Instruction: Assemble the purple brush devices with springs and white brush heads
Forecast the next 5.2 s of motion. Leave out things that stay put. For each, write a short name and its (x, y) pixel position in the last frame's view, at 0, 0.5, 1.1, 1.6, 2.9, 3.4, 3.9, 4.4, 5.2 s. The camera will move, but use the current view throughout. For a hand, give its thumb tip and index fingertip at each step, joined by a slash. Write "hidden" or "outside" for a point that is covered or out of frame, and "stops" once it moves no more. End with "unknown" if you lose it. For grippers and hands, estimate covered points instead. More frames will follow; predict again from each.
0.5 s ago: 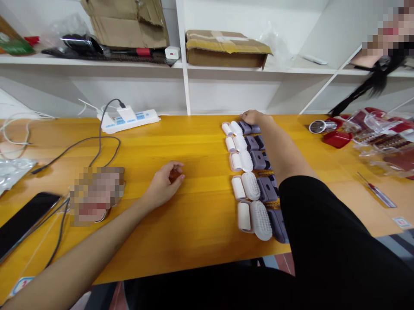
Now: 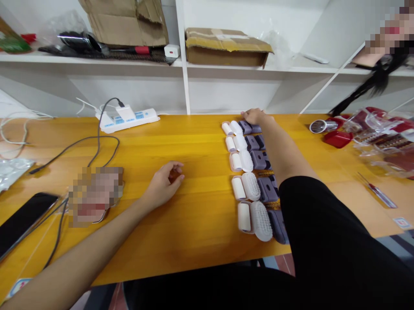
purple device body: hidden hidden hidden (317, 232) (317, 232) (310, 225) (316, 224) (333, 234) (227, 255)
white roller head: (244, 216) (244, 216) (244, 216) (244, 216) (244, 216) (244, 216) (244, 216) (242, 218) (179, 232)
clear pink cap: (241, 219) (241, 219) (241, 219) (241, 219) (241, 219) (241, 219) (241, 219) (240, 221) (176, 237)
left hand: (183, 175)/(183, 167) (183, 175)/(183, 167) (183, 176)/(184, 166) (183, 204)/(191, 180) (178, 241)/(184, 215) (178, 240)/(184, 216) (181, 240)/(186, 214) (238, 236)/(243, 206) (182, 241)/(186, 222)

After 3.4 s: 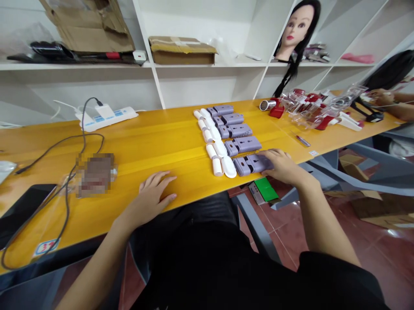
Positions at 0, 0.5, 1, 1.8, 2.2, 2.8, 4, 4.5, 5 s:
purple device body: (261, 162) (265, 160) (268, 157) (207, 178) (190, 177) (187, 174) (188, 176) (176, 171) (169, 158)
white roller head: (217, 166) (217, 166) (217, 167) (173, 180) (158, 181) (162, 180) (180, 160) (193, 149) (200, 152)
clear pink cap: (215, 168) (215, 168) (216, 168) (171, 182) (155, 182) (159, 182) hidden hidden (149, 185)
left hand: (174, 192)/(176, 178) (176, 192)/(177, 176) (217, 180)/(217, 160) (177, 188)/(177, 174) (160, 191)/(156, 167) (162, 192)/(164, 162) (184, 192)/(178, 163) (180, 180)/(171, 142) (164, 164)/(156, 145)
right hand: (263, 171)/(254, 155) (265, 170)/(260, 153) (266, 167)/(264, 150) (212, 188)/(204, 168) (193, 188)/(187, 169) (177, 188)/(168, 176) (178, 168)/(176, 154) (190, 151)/(189, 147) (201, 136)/(197, 152)

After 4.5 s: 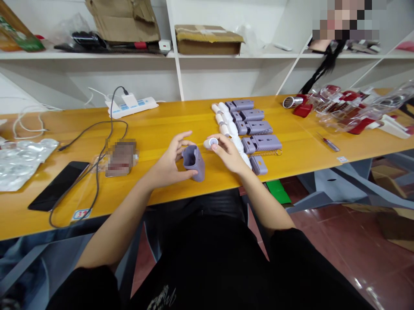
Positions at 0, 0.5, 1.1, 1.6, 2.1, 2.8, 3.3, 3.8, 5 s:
purple device body: (195, 163) (188, 149) (194, 148) (192, 148) (192, 150) stops
white roller head: (212, 143) (217, 146) (216, 150) (222, 142) (212, 148) stops
left hand: (197, 172)/(191, 134) (183, 155)/(176, 136) (192, 160)/(189, 142) (185, 143)/(186, 145) (186, 147)/(187, 146) (188, 149)/(187, 147) (191, 149)/(188, 150) stops
right hand: (209, 144)/(207, 141) (221, 130)/(214, 146) (209, 139)/(212, 146) (224, 134)/(215, 135) (207, 148)/(209, 141) (206, 145)/(207, 141) (208, 141)/(208, 141) stops

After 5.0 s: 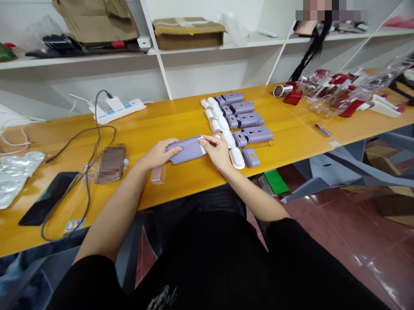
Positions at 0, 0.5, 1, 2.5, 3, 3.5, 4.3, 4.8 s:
purple device body: (185, 151) (182, 144) (183, 146) (190, 166) (189, 164) (188, 166) (186, 167) (185, 170)
white roller head: (202, 145) (199, 138) (201, 140) (173, 164) (172, 166) (172, 168) (166, 169) (166, 172)
clear pink cap: (158, 174) (158, 174) (158, 174) (165, 166) (166, 168) (168, 169) (163, 172) (162, 176)
left hand: (183, 147)/(181, 149) (178, 142)/(176, 143) (180, 143)/(179, 144) (177, 177)/(177, 155) (179, 179)/(179, 155) (181, 181)/(181, 157) (181, 183)/(176, 152) (180, 181)/(176, 160)
right hand: (198, 138)/(197, 137) (204, 136)/(204, 134) (190, 149)/(196, 138) (179, 160)/(174, 158) (191, 179)/(182, 154) (190, 179)/(178, 156) (220, 146)/(214, 136) (236, 161)/(229, 149)

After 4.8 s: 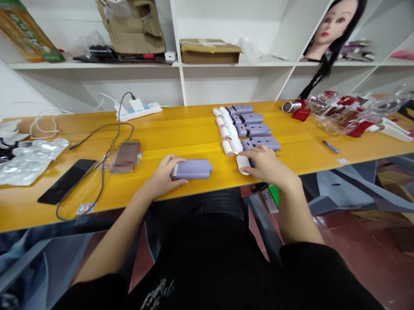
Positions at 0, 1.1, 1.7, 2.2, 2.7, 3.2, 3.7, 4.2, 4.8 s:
white oval brush head: (243, 164) (234, 158) (227, 169) (224, 167) (197, 163) (196, 163) (195, 165) stops
right hand: (242, 167)/(237, 155) (221, 159)/(225, 155) (231, 174)/(225, 164) (220, 174)/(221, 164) (195, 169)/(194, 161) (194, 169)/(193, 164) (194, 170)/(191, 163) (190, 170)/(187, 164) (190, 168)/(185, 161)

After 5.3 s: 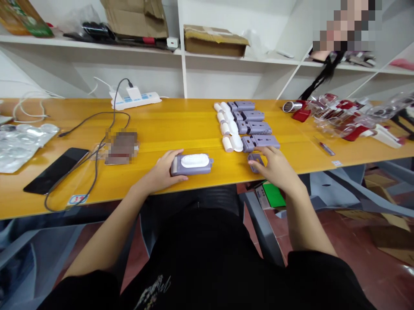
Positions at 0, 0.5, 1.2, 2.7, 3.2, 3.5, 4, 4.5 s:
small purple end cap: (256, 161) (256, 161) (258, 164) (231, 169) stops
metal coil spring: hidden hidden (282, 167) (243, 160) (238, 160) stops
left hand: (187, 176)/(185, 151) (185, 174)/(184, 154) (259, 182)/(268, 160) (236, 181)/(236, 152) (235, 181)/(235, 154) (235, 181)/(236, 157) (236, 181)/(236, 160) (236, 181)/(236, 161)
right hand: (250, 160)/(250, 148) (266, 161)/(265, 152) (281, 161)/(278, 162) (238, 164)/(236, 161) (236, 163)/(232, 160) (237, 163)/(229, 160) (237, 163)/(231, 159) (237, 162)/(232, 158)

